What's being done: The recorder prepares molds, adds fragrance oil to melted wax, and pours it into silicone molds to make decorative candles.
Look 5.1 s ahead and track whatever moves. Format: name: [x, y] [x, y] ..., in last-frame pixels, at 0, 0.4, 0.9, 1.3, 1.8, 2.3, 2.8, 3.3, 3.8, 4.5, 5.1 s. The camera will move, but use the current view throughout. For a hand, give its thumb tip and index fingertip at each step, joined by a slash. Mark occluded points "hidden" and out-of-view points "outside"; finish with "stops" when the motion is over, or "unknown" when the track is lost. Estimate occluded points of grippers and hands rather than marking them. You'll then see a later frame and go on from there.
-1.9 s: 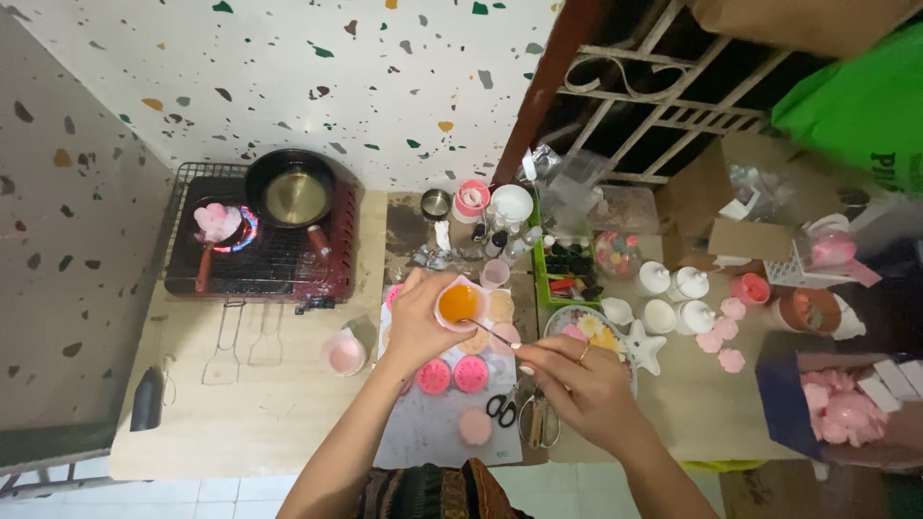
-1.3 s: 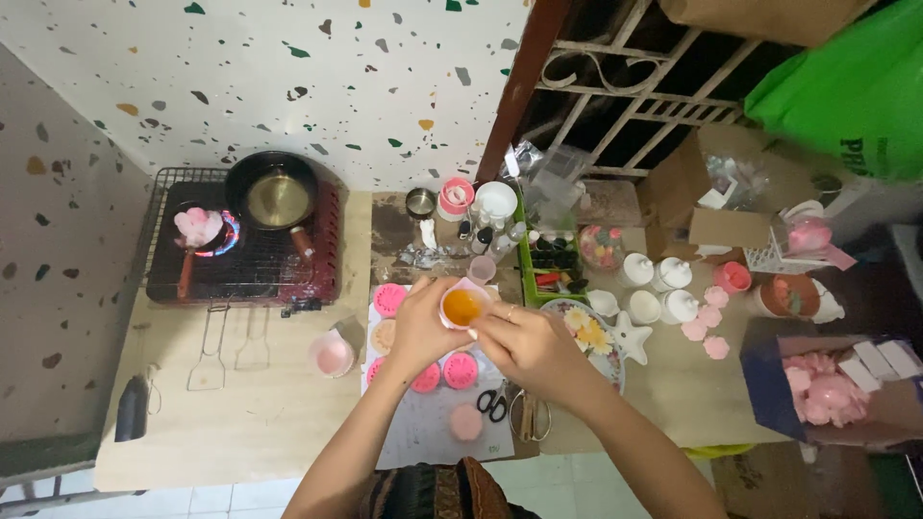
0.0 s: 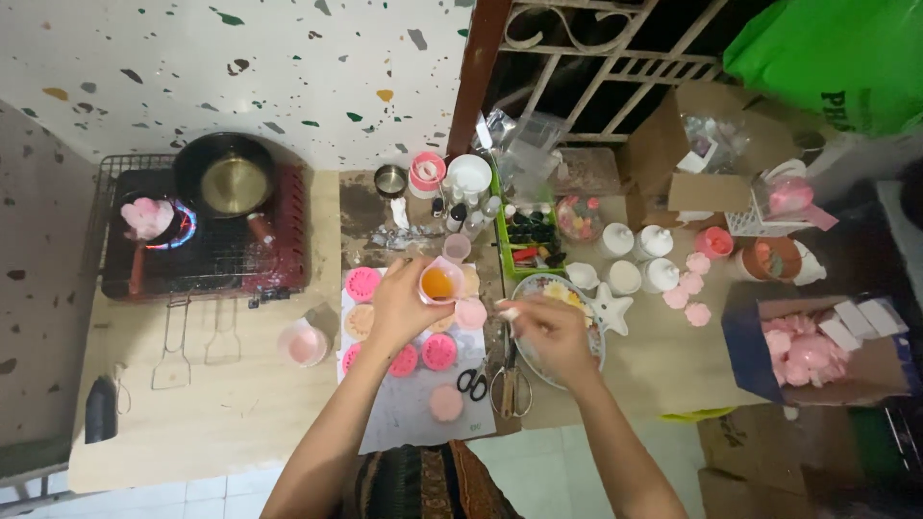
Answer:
small cup of orange liquid: [438, 283] [429, 302] [376, 330] [345, 399] [376, 408] [382, 398] stops
thin metal stirring stick: [483, 304] [517, 341] [487, 368] [451, 367] hidden hidden hidden hidden hidden [509, 368] hidden
crumpled white tissue: hidden hidden hidden hidden hidden [310, 442] [217, 466] [212, 451] [237, 434] [260, 412] [210, 458]
left hand: [450, 305]/[433, 264] [449, 315]/[427, 276] [400, 338]/[363, 312] [360, 405]/[333, 385] [380, 423]/[352, 387] [291, 442]/[292, 431] [220, 475]/[223, 478] [214, 457]/[215, 455] [243, 435]/[255, 423] [258, 411]/[263, 412] [216, 456]/[207, 446]
right hand: [505, 323]/[499, 311] [523, 348]/[523, 339] [488, 382]/[489, 367] [443, 380]/[439, 363] [430, 399]/[430, 382] [414, 398]/[417, 392] [420, 373]/[424, 374] [279, 402]/[271, 390] [245, 434]/[243, 425] [498, 385]/[501, 385] [501, 368]/[513, 373]

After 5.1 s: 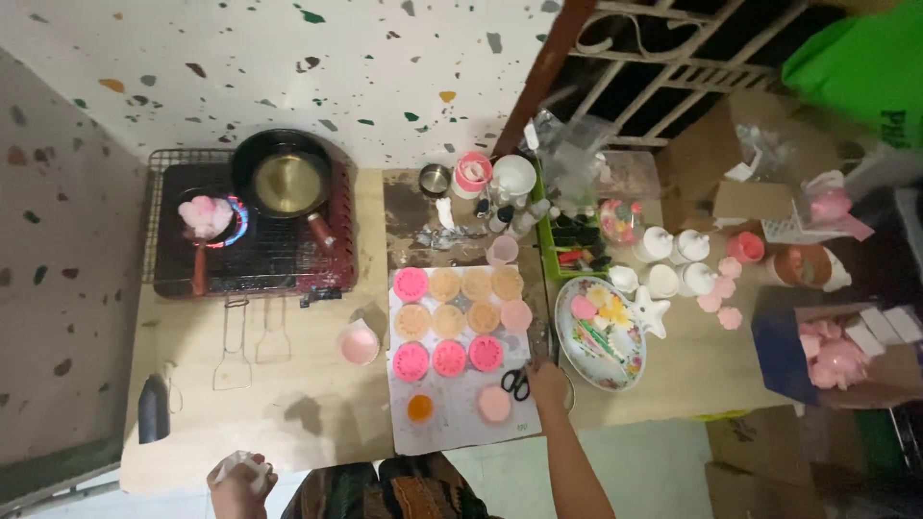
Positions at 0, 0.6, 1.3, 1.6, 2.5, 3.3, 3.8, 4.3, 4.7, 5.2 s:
crumpled white tissue: [242, 466] [181, 368] [183, 304] stops
long metal spoon: [548, 350] [498, 256] [164, 211] [178, 221] [188, 213] [173, 234] [160, 213] [172, 225] [155, 224] [145, 232]
small melting pan with orange handle: [208, 218] [208, 218] [188, 225] [186, 223] [181, 223] [177, 222] [174, 223] [171, 222] stops
left hand: [249, 464]/[237, 454] [181, 371]/[186, 359] [195, 290]/[200, 302] stops
right hand: [527, 368]/[538, 372] [500, 262]/[501, 258] [169, 208]/[169, 201] [189, 213]/[192, 211] [202, 197]/[204, 204] [194, 247]/[182, 234] [183, 230]/[170, 219] [197, 242]/[183, 228] [181, 247]/[163, 233] [171, 250]/[158, 242]

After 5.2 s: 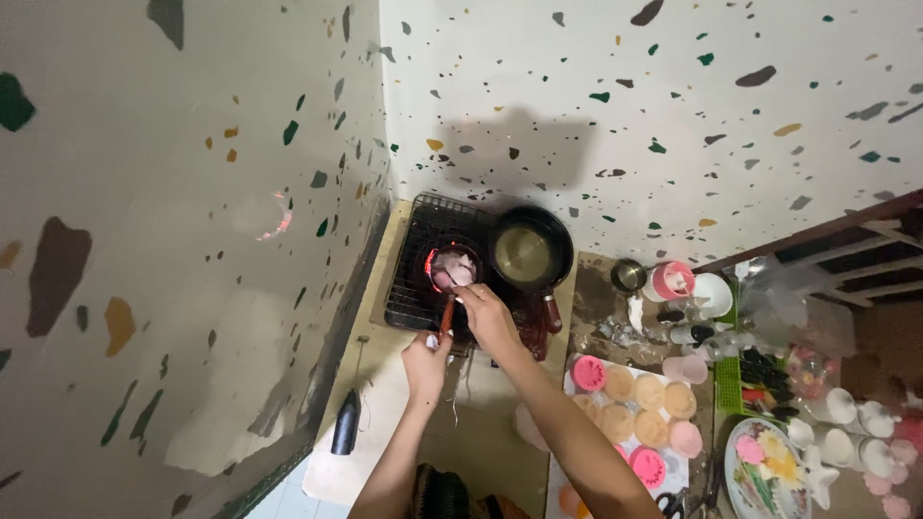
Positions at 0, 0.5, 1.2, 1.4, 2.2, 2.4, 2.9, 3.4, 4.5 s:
crumpled white tissue: [431, 342] [425, 345] [411, 441] [433, 478] outside outside outside outside hidden
black saucepan with wooden handle: [529, 249] [529, 249] [529, 249] [529, 249] [528, 248] [526, 247] [582, 273] [626, 351] [675, 407]
long metal spoon: [450, 278] [457, 284] [700, 484] [660, 487] hidden hidden hidden hidden hidden
left hand: [448, 333]/[440, 340] [441, 336]/[432, 340] [424, 428]/[420, 429] [443, 463]/[439, 463] outside outside outside outside [565, 434]/[547, 399]
right hand: [464, 300]/[456, 290] [469, 317]/[462, 297] outside/[706, 503] [682, 518]/[673, 516] [525, 309]/[524, 308] [525, 304]/[530, 308] [577, 332]/[585, 340] [628, 409]/[632, 416] [664, 472]/[667, 483]

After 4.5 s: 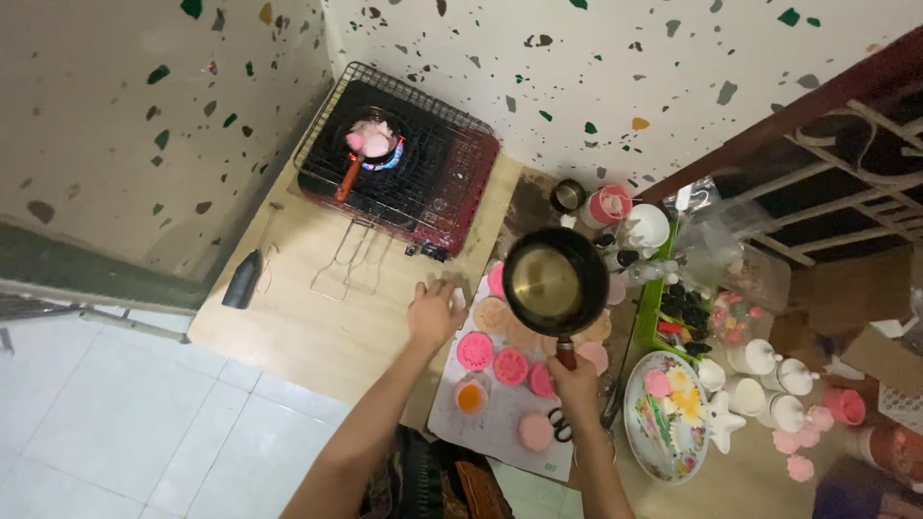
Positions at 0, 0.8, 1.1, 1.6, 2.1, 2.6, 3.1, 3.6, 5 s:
crumpled white tissue: hidden hidden hidden [376, 342] [342, 404] [332, 405] stops
black saucepan with wooden handle: [555, 283] [595, 301] [577, 302] [529, 291] [511, 281] [504, 281] [505, 280] [503, 279] [499, 270]
left hand: [465, 319]/[453, 286] [453, 311]/[449, 303] [458, 315]/[444, 283] [379, 332]/[390, 337] [326, 372]/[348, 377] [316, 380]/[338, 384] [315, 379]/[338, 384] [315, 377]/[338, 382] [314, 372]/[336, 377]
right hand: [552, 360]/[553, 370] [575, 381]/[579, 392] [565, 380]/[570, 396] [525, 369]/[530, 373] [511, 355]/[521, 365] [509, 351]/[516, 359] stops

